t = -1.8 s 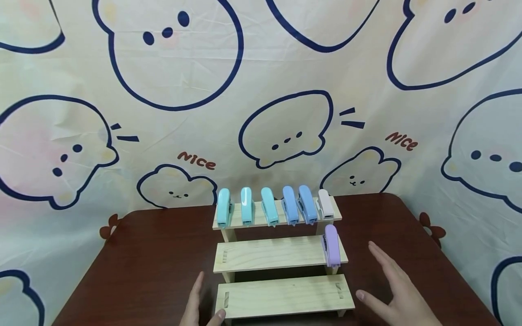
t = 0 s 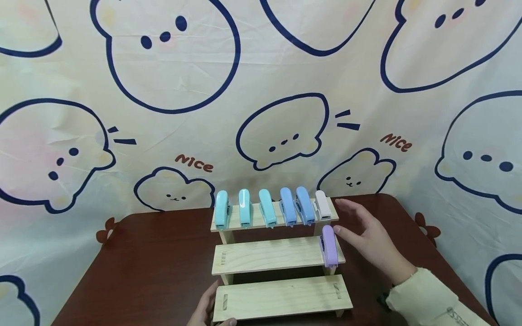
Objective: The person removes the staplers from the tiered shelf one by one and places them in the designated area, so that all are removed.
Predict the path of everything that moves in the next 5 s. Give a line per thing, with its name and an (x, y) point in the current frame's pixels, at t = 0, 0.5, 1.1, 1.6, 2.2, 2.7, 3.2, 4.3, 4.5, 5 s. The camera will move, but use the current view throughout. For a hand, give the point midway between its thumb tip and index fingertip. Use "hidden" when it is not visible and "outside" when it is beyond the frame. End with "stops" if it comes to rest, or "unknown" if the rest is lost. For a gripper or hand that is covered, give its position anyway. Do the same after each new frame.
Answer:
small white stapler: (322, 205) (322, 205) (322, 205) (322, 205) (325, 205) (337, 203) (345, 210) (364, 227) (367, 229) (360, 239)
right hand: (330, 214) (325, 211) (316, 202) (315, 202) (318, 204) (329, 202) (339, 209) (358, 221) (360, 223) (351, 237)

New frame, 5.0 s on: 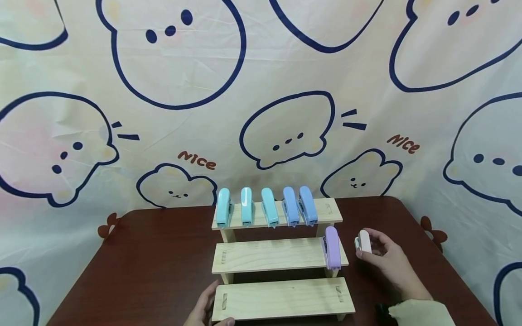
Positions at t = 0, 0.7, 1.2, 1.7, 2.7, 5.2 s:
small white stapler: (364, 242) (362, 251) stops
right hand: (355, 240) (354, 250) (356, 247) (361, 233) (352, 225) (298, 201)

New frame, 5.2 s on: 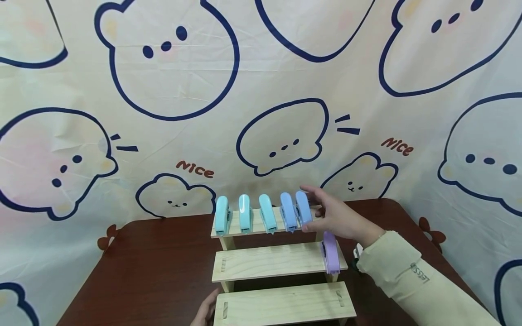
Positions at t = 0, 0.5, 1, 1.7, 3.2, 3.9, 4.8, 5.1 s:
blue stapler: (303, 208) (308, 207) (319, 207) (339, 212) (371, 235) (376, 241) (376, 252) (371, 250)
right hand: (295, 206) (300, 206) (311, 204) (330, 207) (366, 230) (370, 238) (370, 245) (365, 246)

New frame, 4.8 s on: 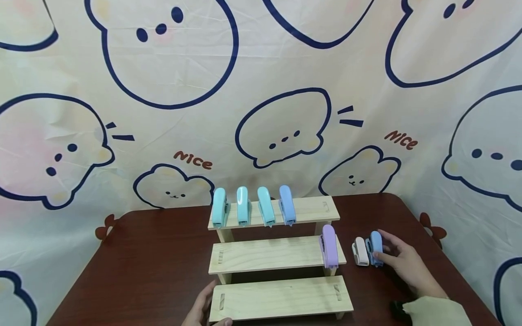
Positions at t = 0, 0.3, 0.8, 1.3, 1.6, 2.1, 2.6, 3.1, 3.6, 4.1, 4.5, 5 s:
right hand: (370, 241) (364, 241) (361, 242) (364, 237) (366, 232) (364, 225) (360, 225) (335, 217) (310, 212) (292, 201) (286, 199) (282, 198)

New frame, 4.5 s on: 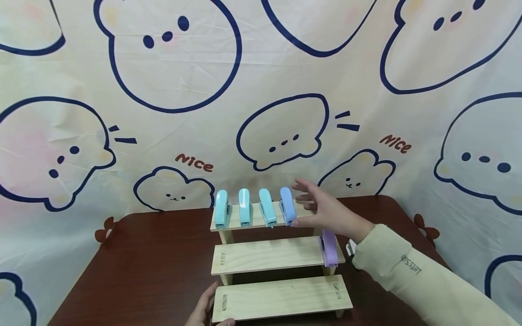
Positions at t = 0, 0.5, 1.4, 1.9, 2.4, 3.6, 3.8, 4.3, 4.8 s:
blue stapler: (287, 206) (287, 206) (289, 206) (299, 204) (318, 208) (358, 218) (362, 222) (375, 227) (377, 235)
right hand: (287, 200) (283, 199) (279, 204) (290, 202) (308, 203) (349, 214) (353, 219) (366, 224) (371, 233)

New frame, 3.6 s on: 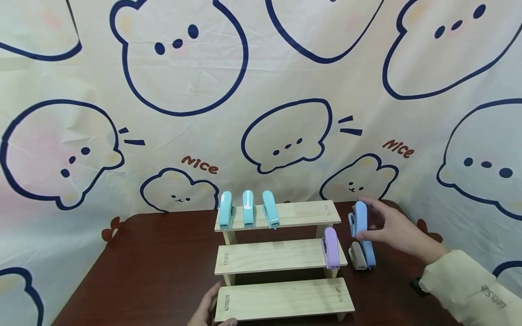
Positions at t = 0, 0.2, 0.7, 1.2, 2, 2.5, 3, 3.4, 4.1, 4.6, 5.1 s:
blue stapler: (360, 220) (364, 224) (377, 230) (379, 238) (376, 249) stops
right hand: (351, 216) (355, 222) (368, 227) (373, 236) (369, 247) unknown

